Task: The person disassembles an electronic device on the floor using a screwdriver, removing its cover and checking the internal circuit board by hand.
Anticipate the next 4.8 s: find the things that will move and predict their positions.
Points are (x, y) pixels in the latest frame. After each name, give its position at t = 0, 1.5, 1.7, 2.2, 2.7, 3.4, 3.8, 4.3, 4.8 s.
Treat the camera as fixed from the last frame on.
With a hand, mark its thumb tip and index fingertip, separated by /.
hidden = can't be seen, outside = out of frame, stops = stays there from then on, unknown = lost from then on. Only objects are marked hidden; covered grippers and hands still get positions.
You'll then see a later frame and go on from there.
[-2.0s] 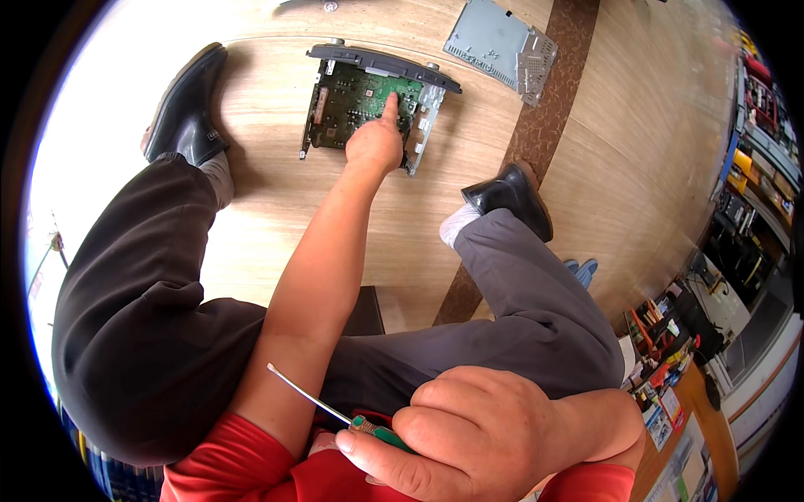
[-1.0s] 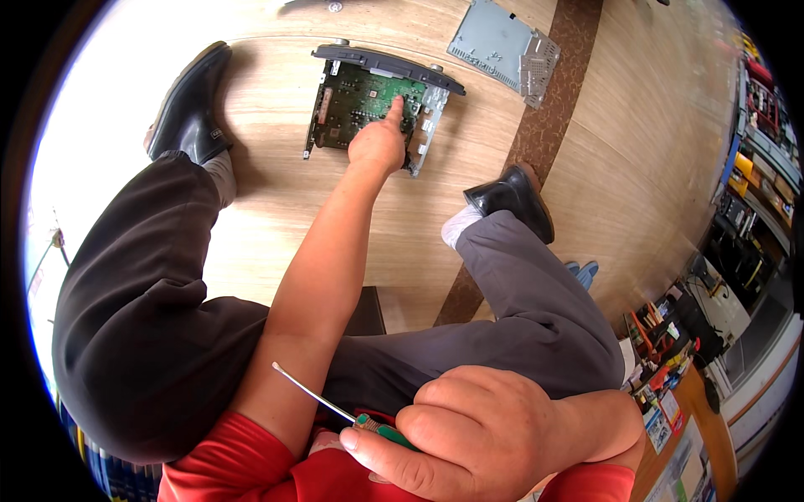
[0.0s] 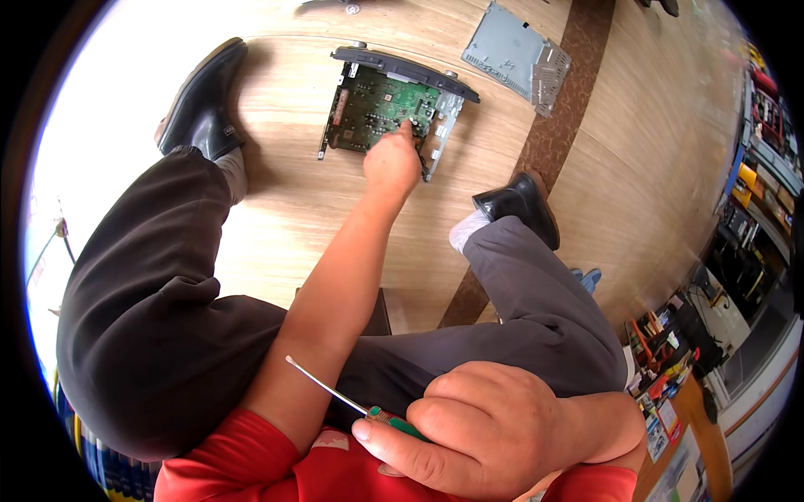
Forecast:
left hand: (407, 140)/(406, 129) (410, 140)/(389, 111) stops

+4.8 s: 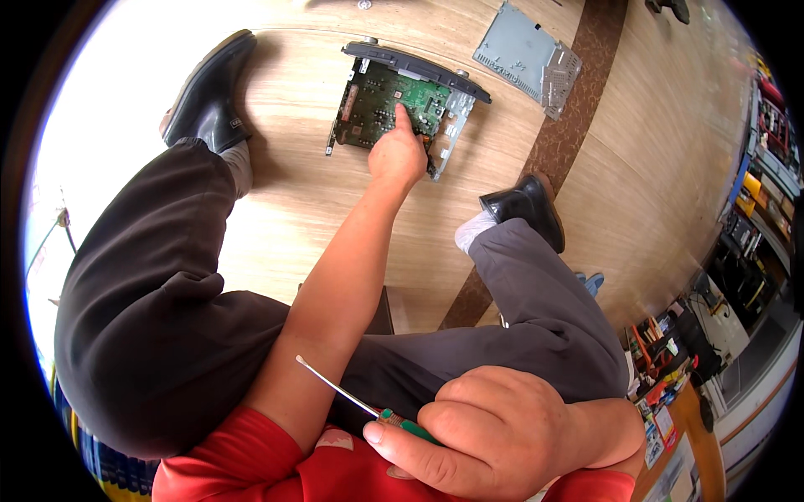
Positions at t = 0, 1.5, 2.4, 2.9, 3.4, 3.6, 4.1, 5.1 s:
right hand: (393, 456)/(367, 431) (402, 456)/(380, 436) (406, 453)/(374, 437) (412, 450)/(375, 435) (405, 447)/(379, 429) (403, 452)/(383, 434) (399, 460)/(378, 436) (397, 453)/(372, 431)

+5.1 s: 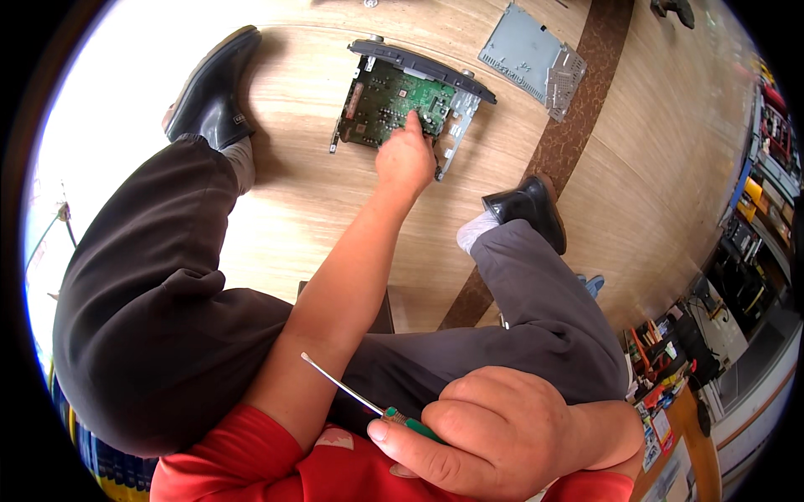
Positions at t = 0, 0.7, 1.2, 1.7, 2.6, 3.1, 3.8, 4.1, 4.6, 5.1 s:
green-handled screwdriver: (391, 415) (388, 414) (391, 413) (393, 412) (394, 411) (392, 410) (392, 408) (393, 408) (391, 410) (364, 429)
left hand: (428, 140)/(409, 115) (428, 143)/(418, 127) (429, 142)/(407, 117) (427, 139)/(397, 110) (432, 143)/(408, 117) (433, 146)/(406, 121) (431, 143)/(397, 117) (431, 142)/(399, 116) (431, 142)/(399, 115) (450, 123)/(433, 105)
right hand: (399, 453)/(375, 430) (399, 457)/(374, 433) (405, 455)/(381, 433) (407, 454)/(379, 437) (410, 447)/(384, 432) (405, 450)/(376, 432) (408, 448)/(376, 434) (410, 440)/(380, 429) (410, 441)/(380, 430) (394, 461)/(367, 437)

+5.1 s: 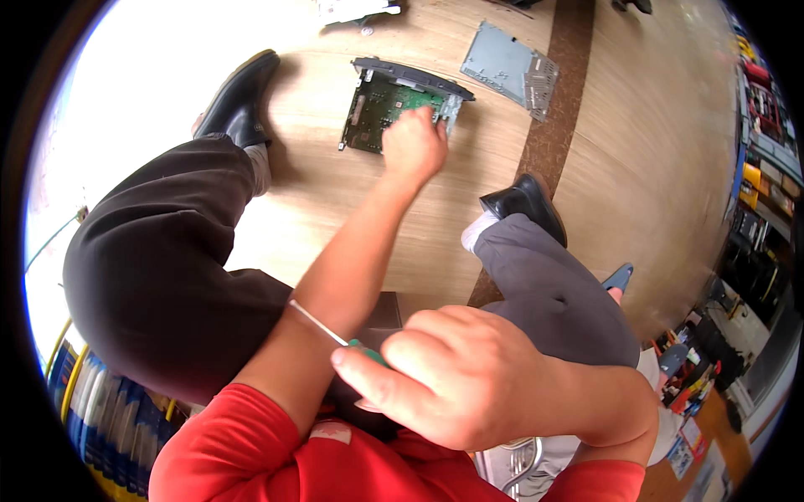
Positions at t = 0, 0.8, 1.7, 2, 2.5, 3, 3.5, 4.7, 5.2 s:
left hand: (440, 123)/(425, 110) (374, 376)/(389, 349) (392, 434)/(375, 421) (388, 461)/(362, 448) (387, 471)/(384, 450) (397, 464)/(351, 437) (384, 447)/(361, 430) (405, 449)/(375, 422) (389, 441)/(370, 421)
right hand: (388, 396)/(358, 355) (408, 436)/(388, 415) (457, 462)/(442, 451) (443, 465)/(432, 457) (439, 450)/(430, 443) (435, 465)/(451, 449) (427, 465)/(437, 451) (434, 456)/(442, 448) (430, 459)/(433, 452)

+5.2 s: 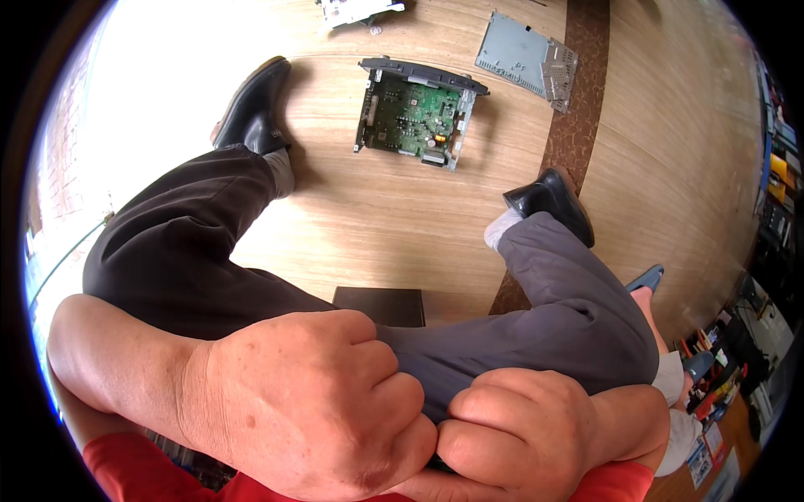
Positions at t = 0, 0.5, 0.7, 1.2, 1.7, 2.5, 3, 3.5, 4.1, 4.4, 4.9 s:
right hand: (415, 465)/(416, 459) (417, 460)/(428, 450) (420, 459)/(423, 454) (425, 458)/(416, 455) (422, 462)/(419, 453) (406, 469)/(449, 450) (415, 462)/(427, 451) (397, 467)/(462, 443) (415, 460)/(440, 445) (416, 460)/(439, 446) (414, 463)/(432, 451)

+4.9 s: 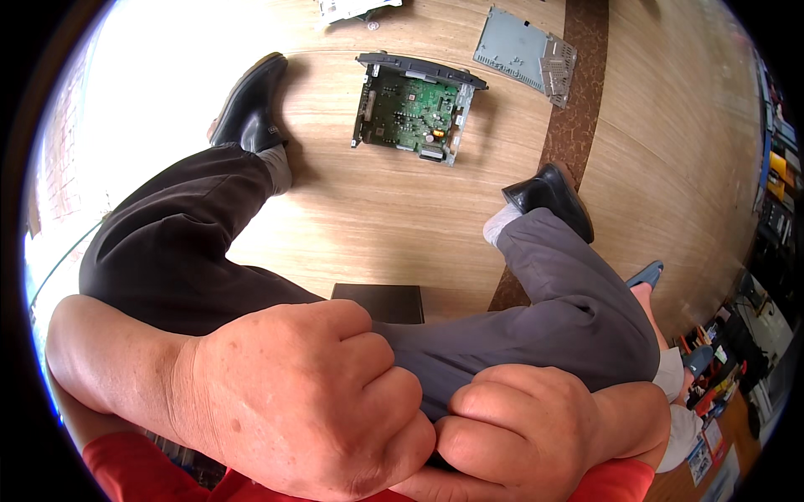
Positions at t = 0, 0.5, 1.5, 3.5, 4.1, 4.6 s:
left hand: (365, 431)/(352, 421) (366, 431)/(356, 419) (369, 431)/(363, 413) stops
right hand: (414, 463)/(432, 450) (412, 462)/(433, 452) (398, 466)/(461, 441) (410, 461)/(431, 449) (408, 463)/(433, 448) (411, 461)/(427, 450)

